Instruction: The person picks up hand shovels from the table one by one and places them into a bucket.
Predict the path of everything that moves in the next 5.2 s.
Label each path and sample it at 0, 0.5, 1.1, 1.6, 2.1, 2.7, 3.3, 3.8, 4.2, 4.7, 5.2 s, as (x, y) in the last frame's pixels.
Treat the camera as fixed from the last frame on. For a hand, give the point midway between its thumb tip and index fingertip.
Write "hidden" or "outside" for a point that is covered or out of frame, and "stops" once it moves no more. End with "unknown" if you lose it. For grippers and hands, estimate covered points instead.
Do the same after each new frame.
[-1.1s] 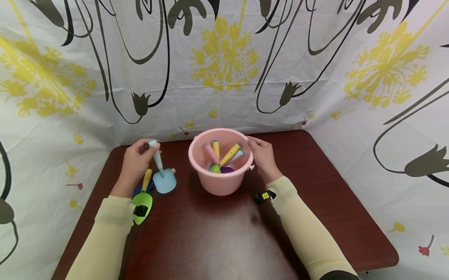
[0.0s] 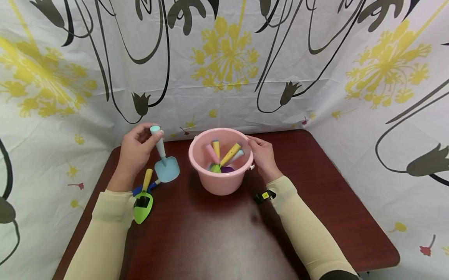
light blue hand shovel: (163, 159) (167, 153) (177, 143) (187, 139) (194, 134) (202, 135) (206, 140) (209, 146) (213, 152) (213, 155) (214, 156)
left hand: (165, 130) (171, 124) (183, 113) (196, 108) (205, 104) (217, 112) (221, 118) (225, 128) (228, 134) (230, 141) (228, 147)

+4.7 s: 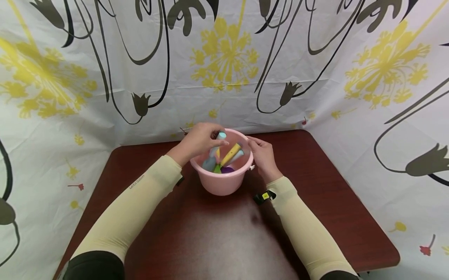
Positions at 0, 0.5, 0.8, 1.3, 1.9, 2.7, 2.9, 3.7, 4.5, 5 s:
light blue hand shovel: (213, 156) (214, 156) (216, 157) (217, 159) (221, 160) stops
left hand: (230, 141) (228, 148) (228, 150) (236, 151) (240, 147) (219, 139) (203, 137) (164, 160) (149, 166) (153, 171)

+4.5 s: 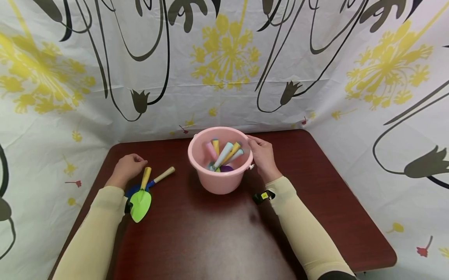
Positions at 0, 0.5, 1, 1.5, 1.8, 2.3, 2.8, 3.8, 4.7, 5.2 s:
green hand shovel with yellow handle: (142, 191) (142, 191) (142, 191) (142, 191) (142, 191) (141, 191) (138, 190) (141, 189) (145, 187) (149, 183)
left hand: (148, 163) (151, 169) (154, 175) (152, 175) (152, 175) (151, 171) (148, 168) (153, 162) (152, 159) (152, 156)

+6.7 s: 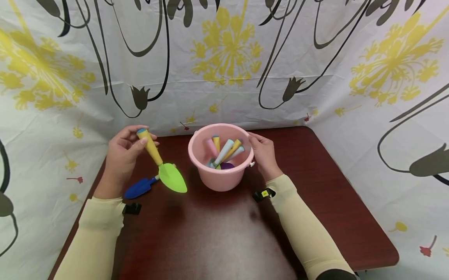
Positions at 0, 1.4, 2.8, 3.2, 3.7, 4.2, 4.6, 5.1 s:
green hand shovel with yellow handle: (161, 165) (199, 137) (229, 150) (231, 153) (229, 158) (228, 158) (226, 161) (221, 162)
left hand: (153, 134) (189, 108) (230, 131) (232, 137) (233, 141) (229, 143) (226, 146) (219, 149)

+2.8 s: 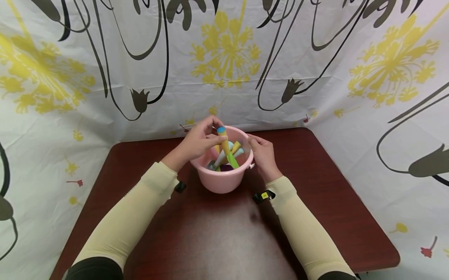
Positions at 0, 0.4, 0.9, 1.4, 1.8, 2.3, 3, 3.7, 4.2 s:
green hand shovel with yellow handle: (228, 152) (230, 155) (229, 159) (227, 160) (225, 162) (221, 164) stops
left hand: (229, 133) (232, 138) (232, 143) (228, 145) (225, 148) (219, 151) (219, 155) (214, 145) (185, 140)

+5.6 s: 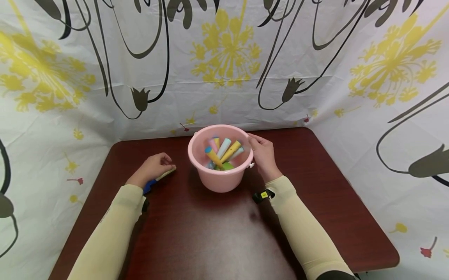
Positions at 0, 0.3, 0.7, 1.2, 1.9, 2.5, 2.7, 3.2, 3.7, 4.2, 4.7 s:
dark blue hand shovel with wooden handle: (153, 182) (152, 183) (149, 187) (149, 188) (148, 188) (144, 185) (143, 185) (152, 168) (157, 162) (158, 153) (163, 140)
left hand: (176, 164) (177, 166) (176, 169) (176, 170) (175, 167) (170, 161) (168, 158) (164, 151) (163, 144) (163, 134) (166, 118)

